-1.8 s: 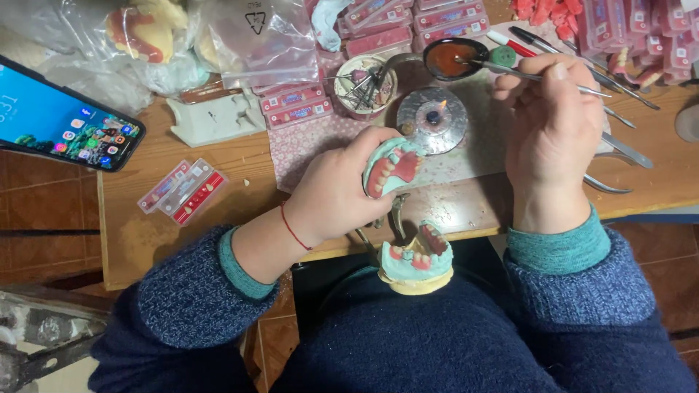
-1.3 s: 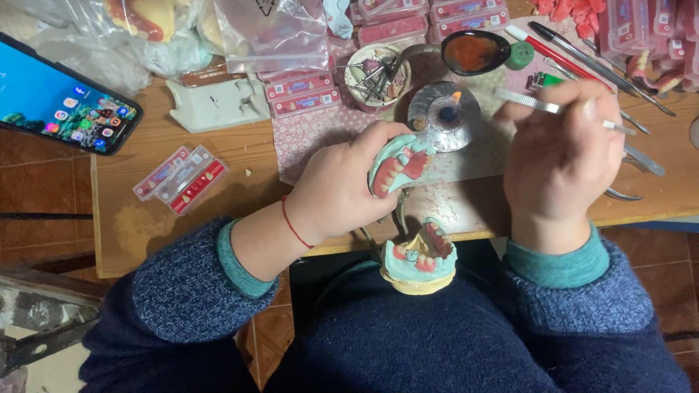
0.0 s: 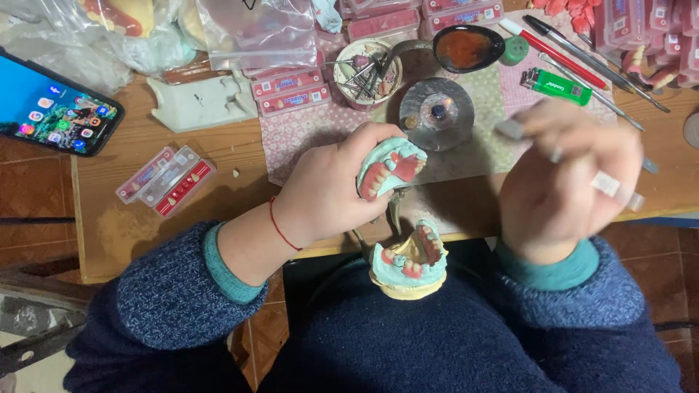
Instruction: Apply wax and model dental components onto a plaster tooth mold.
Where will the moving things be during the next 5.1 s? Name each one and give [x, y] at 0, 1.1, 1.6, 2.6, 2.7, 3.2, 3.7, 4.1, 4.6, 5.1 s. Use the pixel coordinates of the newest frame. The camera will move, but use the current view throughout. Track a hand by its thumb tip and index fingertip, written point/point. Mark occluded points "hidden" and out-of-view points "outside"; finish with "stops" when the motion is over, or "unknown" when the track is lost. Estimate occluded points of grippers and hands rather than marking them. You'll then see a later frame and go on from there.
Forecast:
hinged articulator with teal plaster dental casts: [393, 189] [385, 178] [381, 181] [384, 179] [383, 180] [381, 178] stops
double-ended metal wax spatula: [570, 164] [534, 51] [559, 71] [484, 184] [473, 200] [435, 221] [428, 226] [434, 221] [420, 230] [553, 173]
left hand: [391, 192]/[397, 133] [380, 186]/[381, 120] [375, 181]/[387, 128] [376, 177]/[392, 129] [376, 176]/[391, 128] [379, 176]/[388, 126] [381, 168]/[385, 126] [381, 173]/[387, 125] [376, 174]/[388, 121] [373, 176]/[386, 124]
right hand: [574, 158]/[550, 150] [583, 92]/[542, 95] [606, 70]/[567, 78] [533, 193]/[506, 178] [509, 210]/[493, 187] [452, 231]/[457, 206] [436, 230]/[443, 215] [439, 222]/[444, 212] [417, 230]/[424, 218] [583, 166]/[571, 150]

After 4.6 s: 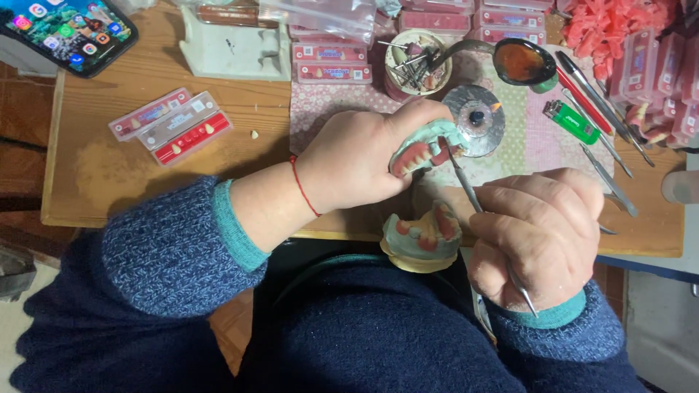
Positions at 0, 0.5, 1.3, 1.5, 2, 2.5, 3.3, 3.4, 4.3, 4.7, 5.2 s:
hinged articulator with teal plaster dental casts: [421, 164] [418, 165] [422, 169] [422, 169] [418, 170] [418, 168] [410, 147] [402, 145] [178, 160] [217, 163] [396, 159]
double-ended metal wax spatula: [487, 224] [622, 192] [670, 126] [602, 138] [556, 148] [548, 158] stops
left hand: [411, 165]/[447, 113] [407, 166]/[442, 115] [409, 167]/[446, 116] [411, 167]/[446, 116] [411, 170]/[445, 116] [412, 164]/[444, 109] [400, 129]/[419, 71] [387, 123]/[401, 75] [145, 142]/[124, 112] [200, 144]/[150, 78] [390, 150]/[403, 87]
right hand: [468, 224]/[481, 214] [641, 191]/[624, 176] [657, 145]/[646, 117] [575, 169]/[593, 139] [538, 151]/[540, 143] [466, 226]/[471, 216] [595, 288]/[609, 304] [596, 275]/[603, 296] [301, 151]/[295, 137] [316, 150]/[320, 144] [502, 205]/[498, 194]

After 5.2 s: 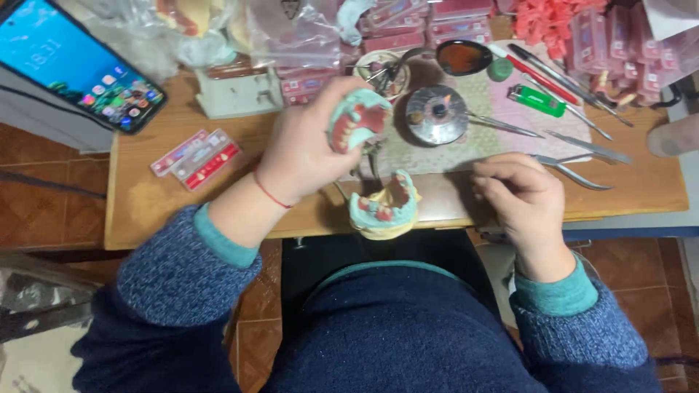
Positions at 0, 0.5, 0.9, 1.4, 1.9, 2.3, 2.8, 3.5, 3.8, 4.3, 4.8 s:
hinged articulator with teal plaster dental casts: [366, 144] [393, 155] [393, 162] [406, 178] [406, 190] [405, 193] [404, 192] [400, 192] [397, 196] [392, 191] [388, 182]
small ivory artificial tooth: hidden hidden hidden hidden [415, 187] [415, 188] [409, 189] [401, 190] [399, 201] [392, 192] [382, 180]
left hand: [362, 138]/[358, 82] [390, 155]/[403, 101] [385, 160]/[408, 113] [415, 172]/[430, 124] [410, 176]/[433, 142] [411, 173]/[436, 144] [409, 169]/[434, 142] [392, 156]/[426, 142] [393, 165]/[401, 133] [381, 152]/[388, 131] [374, 192]/[357, 160]
right hand: [483, 182]/[477, 172] [520, 178]/[521, 167] [513, 180]/[517, 168] [447, 200]/[446, 188] [414, 216]/[424, 201] [417, 221]/[425, 204] [420, 216]/[425, 201] [425, 184]/[452, 159] [420, 191]/[422, 169] [411, 185]/[409, 161] [406, 181]/[400, 146]

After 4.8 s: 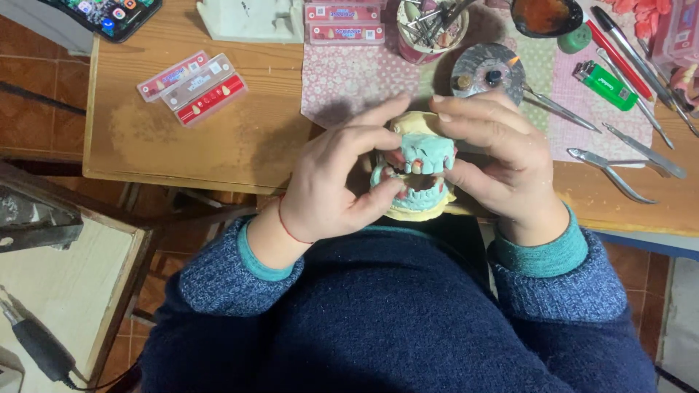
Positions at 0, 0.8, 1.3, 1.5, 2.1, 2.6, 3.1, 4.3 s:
left hand: [402, 176]/[391, 137] [405, 173]/[406, 172] [403, 171]/[408, 166] [410, 169]/[404, 163] [406, 165]/[408, 159] [407, 178]/[407, 161] [404, 152]/[423, 130] [409, 175]/[409, 163]
right hand: [438, 166]/[442, 123] [431, 159]/[435, 128] [427, 160]/[431, 128] stops

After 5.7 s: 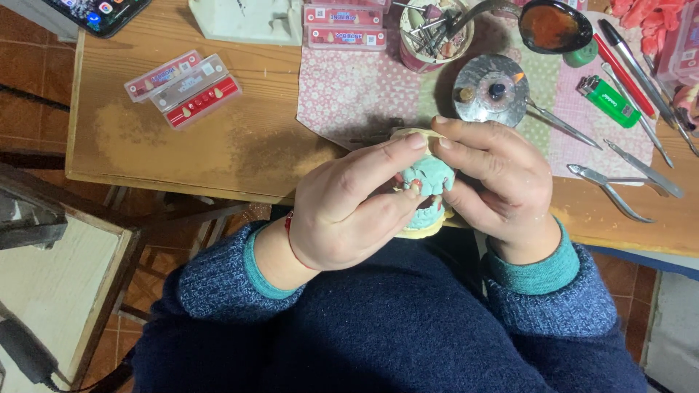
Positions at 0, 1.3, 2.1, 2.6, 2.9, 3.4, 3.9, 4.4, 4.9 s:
hinged articulator with teal plaster dental casts: [426, 182] [419, 178] [417, 177] [416, 181] [417, 182] [414, 181] [411, 180] [403, 154] [398, 148]
left hand: [416, 195]/[412, 188] [402, 275]/[417, 135] [419, 227]/[418, 150] [415, 224]/[418, 150] [421, 261]/[428, 139] [410, 212]/[424, 135] [398, 170]/[423, 115] [374, 106]/[407, 81] [373, 103]/[409, 78]
right hand: [435, 176]/[439, 143] [442, 189]/[439, 141] [426, 221]/[436, 147] [424, 222]/[435, 152] [423, 224]/[434, 151] [425, 223]/[437, 147] [423, 220]/[439, 140] [424, 139]/[448, 118] [414, 125]/[430, 119]

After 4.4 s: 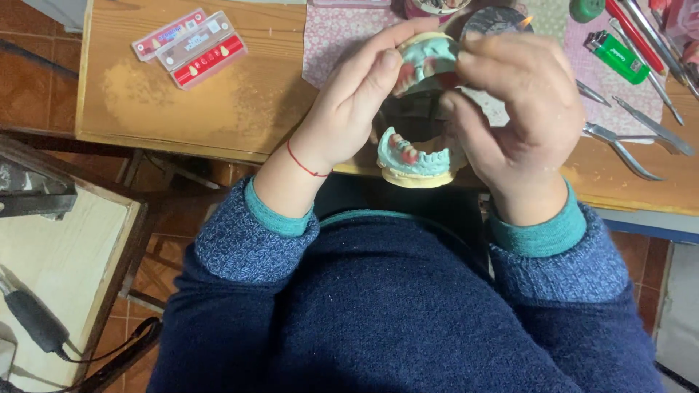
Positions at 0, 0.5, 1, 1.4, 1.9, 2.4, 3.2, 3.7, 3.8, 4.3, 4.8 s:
hinged articulator with teal plaster dental casts: [421, 107] [415, 101] [414, 101] [415, 101] [414, 102] [435, 100] [489, 123] [498, 136] [496, 138] [497, 143] [488, 150]
double-ended metal wax spatula: [590, 93] [590, 93] [590, 93] [590, 93] [590, 93] [590, 93] outside [644, 90] [648, 89] [642, 80] [641, 82]
small ivory artificial tooth: hidden hidden hidden hidden hidden hidden [502, 110] [510, 127] [503, 129] [507, 140] [502, 143]
left hand: [393, 57]/[424, 37] [392, 54]/[427, 32] [392, 55]/[426, 30] [393, 53]/[427, 28] [394, 56]/[430, 31] [418, 92]/[435, 24] [482, 111]/[520, 43] [483, 135]/[545, 65] [479, 134]/[542, 62] [485, 143]/[524, 72] [489, 147]/[513, 77]
right hand: [442, 91]/[468, 62] [432, 76]/[449, 65] [431, 73]/[450, 64] [425, 80]/[440, 67] [423, 81]/[438, 72] [612, 71]/outside [685, 122]/[694, 99] [647, 85]/[619, 84] [647, 86]/[624, 83] [650, 75]/[607, 73] [656, 75]/[609, 85]

